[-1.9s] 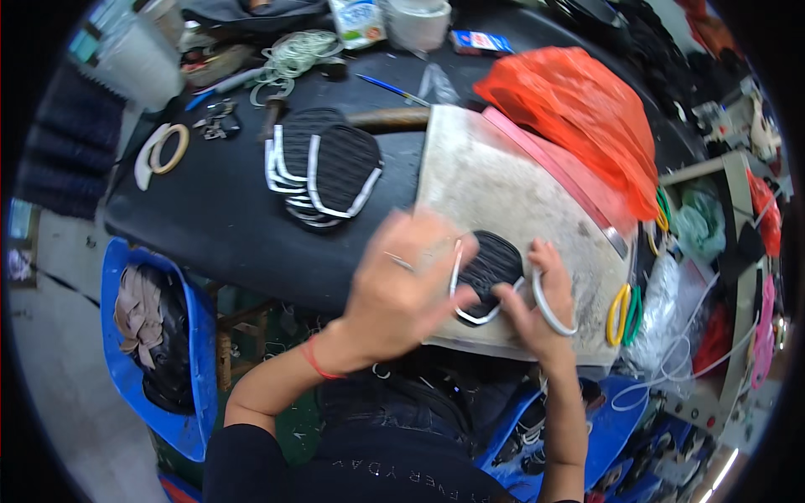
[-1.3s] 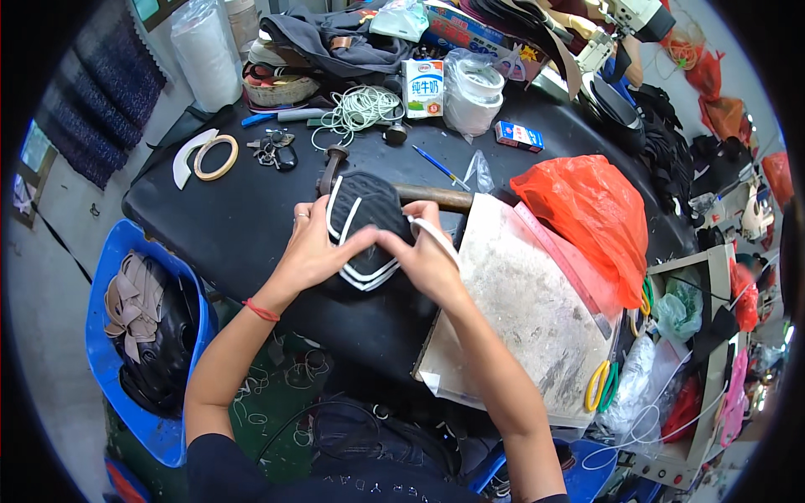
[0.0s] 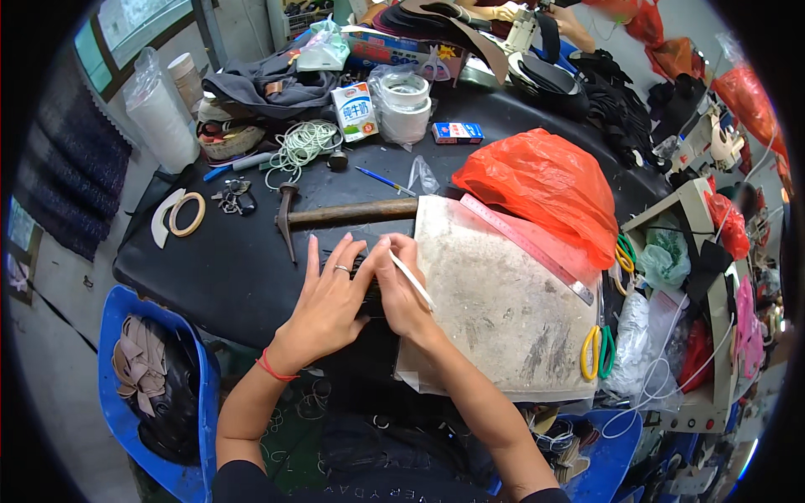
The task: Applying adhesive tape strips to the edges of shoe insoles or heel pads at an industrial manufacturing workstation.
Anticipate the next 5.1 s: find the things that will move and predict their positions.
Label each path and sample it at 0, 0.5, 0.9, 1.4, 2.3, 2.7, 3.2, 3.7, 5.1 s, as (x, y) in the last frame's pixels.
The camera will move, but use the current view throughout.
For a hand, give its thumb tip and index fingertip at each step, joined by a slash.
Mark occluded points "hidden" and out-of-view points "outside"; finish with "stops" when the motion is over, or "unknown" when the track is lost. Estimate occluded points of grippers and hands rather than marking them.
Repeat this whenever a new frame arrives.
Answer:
white tape roll: (411, 278) (517, 276) (391, 162) (356, 140) (333, 178) stops
stack of black taped pads: (370, 284) (353, 262) (264, 285) (261, 285) (253, 288) (260, 286) (482, 407) (538, 409) hidden
pale rubber band: hidden hidden hidden hidden (304, 92) (398, 163) (491, 294) (561, 416) hidden
red plastic bag: (541, 192) (541, 192) (541, 192) (541, 192) (541, 192) (541, 192) (541, 192) (541, 192) (589, 177)
left hand: (361, 312)/(377, 241) (353, 288)/(336, 248) (277, 312)/(253, 280) (277, 315)/(255, 284) (271, 316)/(249, 284) (270, 311)/(263, 270) (443, 388)/(467, 356) (499, 410)/(505, 370) (624, 221)/(631, 214)
right hand: (381, 248)/(387, 237) (486, 237)/(484, 220) (343, 165)/(363, 179) (309, 152)/(356, 177) (320, 81)/(329, 81) (390, 144)/(401, 135) (519, 434)/(546, 365) (571, 433)/(580, 383) (592, 192)/(603, 176)

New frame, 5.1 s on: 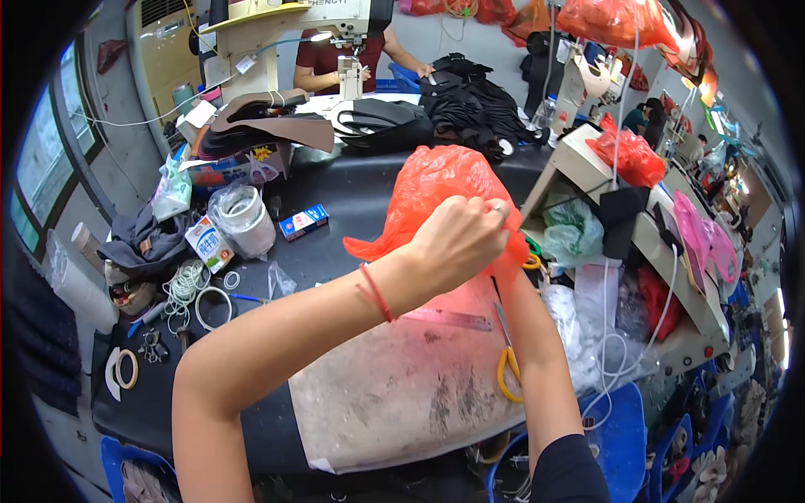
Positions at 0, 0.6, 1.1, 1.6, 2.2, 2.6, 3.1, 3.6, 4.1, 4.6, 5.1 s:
red plastic bag: (443, 201) (417, 233) (216, 411) (244, 467) stops
small banded bundle of black pads: hidden (443, 296) (462, 276) (421, 295) stops
clear bag of white pieces: (572, 324) (572, 324) (572, 324) (572, 324) (580, 341) (579, 293) (256, 407) (113, 321) (105, 310) stops
black quilted pad: hidden hidden (451, 329) (429, 354) (429, 354) (429, 354) (429, 354) (429, 354) (430, 348) (373, 393) (315, 372)
pale rubber band: hidden hidden (454, 342) (428, 352) (428, 352) (428, 352) (429, 351) (430, 350) (430, 349) (365, 384) hidden
left hand: (478, 237)/(486, 224) (427, 237)/(399, 187) (235, 387)/(234, 355) (237, 480)/(237, 463) (284, 468)/(288, 453) (290, 490)/(284, 482) (277, 451)/(205, 385) (86, 327)/(87, 308) (130, 336)/(101, 329) (367, 407)/(338, 380) (292, 369)/(300, 357)
right hand: (450, 215)/(456, 193) (458, 289)/(460, 269) (455, 298)/(471, 266) (522, 331)/(545, 308) (605, 357)/(606, 354) (627, 267)/(623, 245) (318, 449)/(283, 440) (218, 373)/(196, 346) (447, 361)/(458, 331) (375, 402)/(383, 402) (447, 381)/(450, 380)

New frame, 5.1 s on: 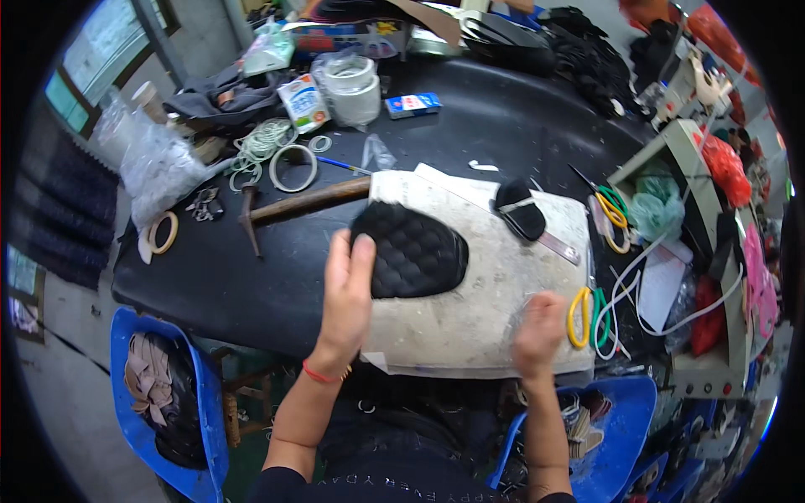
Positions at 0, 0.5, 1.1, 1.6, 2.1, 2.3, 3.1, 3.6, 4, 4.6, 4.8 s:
white tape roll: (293, 167) (293, 167) (477, 311) (507, 365) (540, 373) (554, 385) (557, 387) (490, 383) (485, 381) (508, 388) (497, 387)
black quilted pad: (409, 251) (403, 231) (403, 231) (404, 229) (415, 239) (427, 240) (426, 200) (432, 323) stops
left hand: (385, 242)/(394, 232) (283, 172)/(268, 172) (438, 318)/(440, 299) (388, 259)/(395, 225) (396, 269)/(410, 246) (401, 270)/(418, 248) (399, 240)/(413, 220) (401, 387)/(400, 347) (400, 393)/(406, 353) (400, 388)/(411, 356) (424, 387)/(438, 355)
right hand: (531, 302)/(533, 303) (585, 306)/(596, 292) (438, 306)/(448, 258) (464, 336)/(477, 322) (509, 338)/(515, 333) (533, 344)/(536, 340) (533, 344)/(537, 338) (431, 354)/(427, 341) (428, 352)/(424, 343) (462, 361)/(464, 349) (460, 357)/(461, 350)

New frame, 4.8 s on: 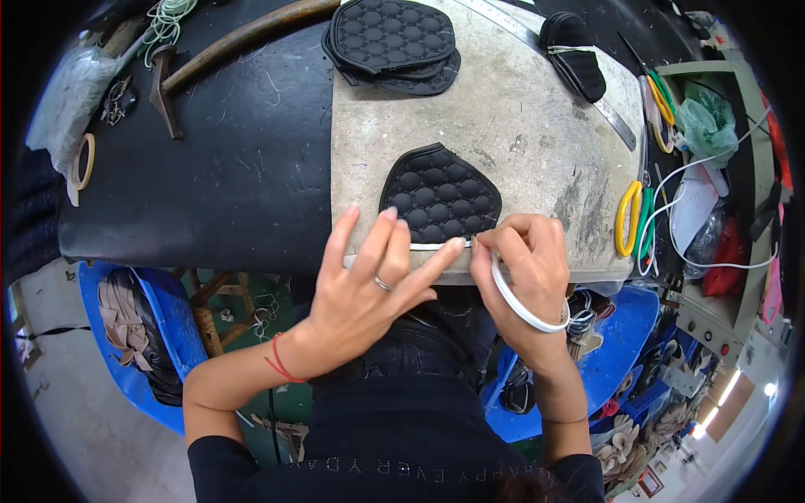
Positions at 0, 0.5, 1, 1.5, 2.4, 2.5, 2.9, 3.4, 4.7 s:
white tape roll: (526, 298) (532, 312) (525, 308) (536, 294) (565, 234) (556, 238) (586, 235) (551, 258) (563, 231)
black quilted pad: (440, 199) (443, 201) (460, 200) (459, 196) (439, 210) (439, 210) (439, 208) (218, 157) (218, 157)
black quilted pad: (391, 36) (391, 36) (391, 36) (391, 36) (391, 36) (391, 36) (391, 36) (391, 36) (433, 177)
left hand: (427, 292)/(449, 250) (427, 312)/(444, 258) (416, 291)/(431, 242) (438, 299)/(455, 259) (448, 297)/(455, 255) (451, 297)/(458, 252) (448, 283)/(472, 238) (349, 95)/(342, 40) (414, 294)/(419, 232)
right hand: (481, 254)/(484, 246) (482, 270)/(487, 257) (476, 263)/(479, 254) (480, 255)/(482, 237) (499, 233)/(501, 209) (493, 224)/(499, 214) (546, 188)/(552, 183) (512, 205)/(527, 198) (494, 224)/(497, 201)

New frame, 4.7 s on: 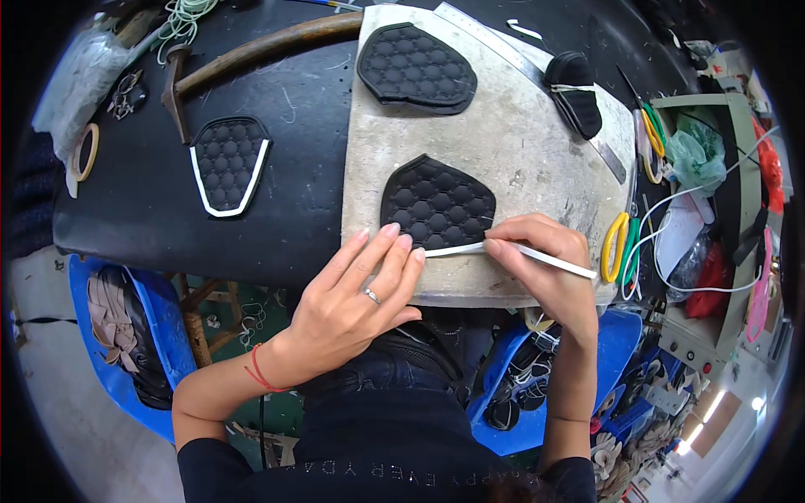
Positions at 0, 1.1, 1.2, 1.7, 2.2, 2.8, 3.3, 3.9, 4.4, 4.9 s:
white tape roll: (553, 260) (525, 302) (488, 324) (533, 304) (568, 271) (562, 284) (539, 286) (527, 320) (494, 318) (539, 291)
black quilted pad: (438, 206) (454, 211) (470, 224) (465, 226) (468, 223) (436, 261) (225, 144) stops
black quilted pad: (415, 67) (415, 67) (415, 67) (415, 67) (415, 67) (415, 67) (418, 53) (442, 215) (449, 217) (443, 210)
left hand: (410, 314)/(420, 256) (413, 318)/(430, 256) (413, 312)/(421, 249) (427, 322)/(450, 272) (448, 313)/(464, 266) (418, 306)/(443, 280) (381, 98)/(396, 68) (396, 296)/(403, 248) (409, 314)/(418, 261) (440, 309)/(461, 255)
right hand: (490, 251)/(494, 230) (469, 273)/(473, 263) (450, 284)/(456, 278) (479, 277)/(482, 263) (513, 254)/(519, 239) (532, 235)/(547, 232) (507, 230)/(520, 225) (473, 249)/(458, 228) (434, 261)/(431, 222) (489, 254)/(494, 248)

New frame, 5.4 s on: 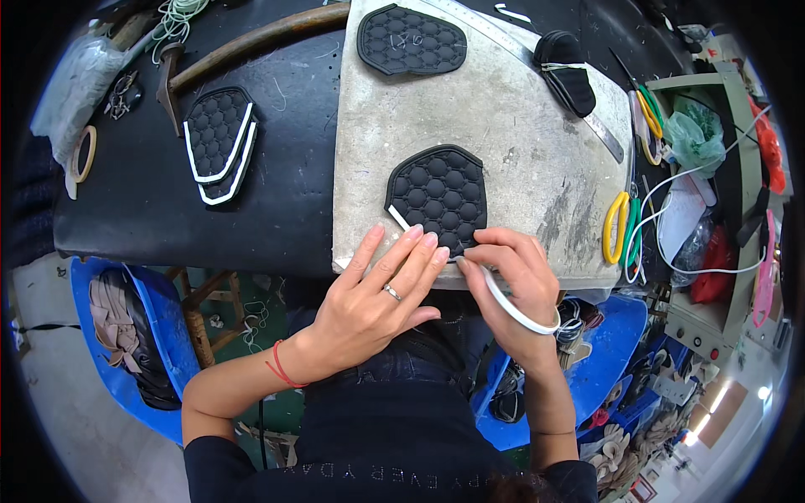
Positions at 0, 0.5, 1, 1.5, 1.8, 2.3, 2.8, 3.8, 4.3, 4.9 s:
white tape roll: (521, 304) (502, 299) (539, 277) (562, 240) (569, 238) (599, 243) (550, 258) (514, 276) (559, 251) (503, 314)
black quilted pad: (438, 200) (467, 200) (464, 202) (461, 202) (460, 201) (458, 200) (221, 139) stops
black quilted pad marked 180: (411, 41) (411, 41) (411, 41) (411, 41) (411, 41) (411, 41) (411, 41) (432, 191) (436, 188) (446, 194)
left hand: (428, 316)/(440, 255) (416, 302)/(428, 241) (434, 302)/(453, 252) (448, 299)/(465, 250) (460, 292)/(481, 239) (455, 286)/(472, 245) (329, 122)/(330, 81) (392, 285)/(395, 239) (424, 305)/(427, 251) (435, 314)/(445, 244)
right hand: (466, 270)/(477, 250) (459, 267)/(463, 259) (482, 261)/(487, 242) (500, 237)/(506, 213) (513, 226)/(514, 214) (559, 198)/(571, 193) (510, 211)/(532, 195) (437, 238)/(424, 186) (490, 239)/(497, 222) (458, 262)/(471, 254)

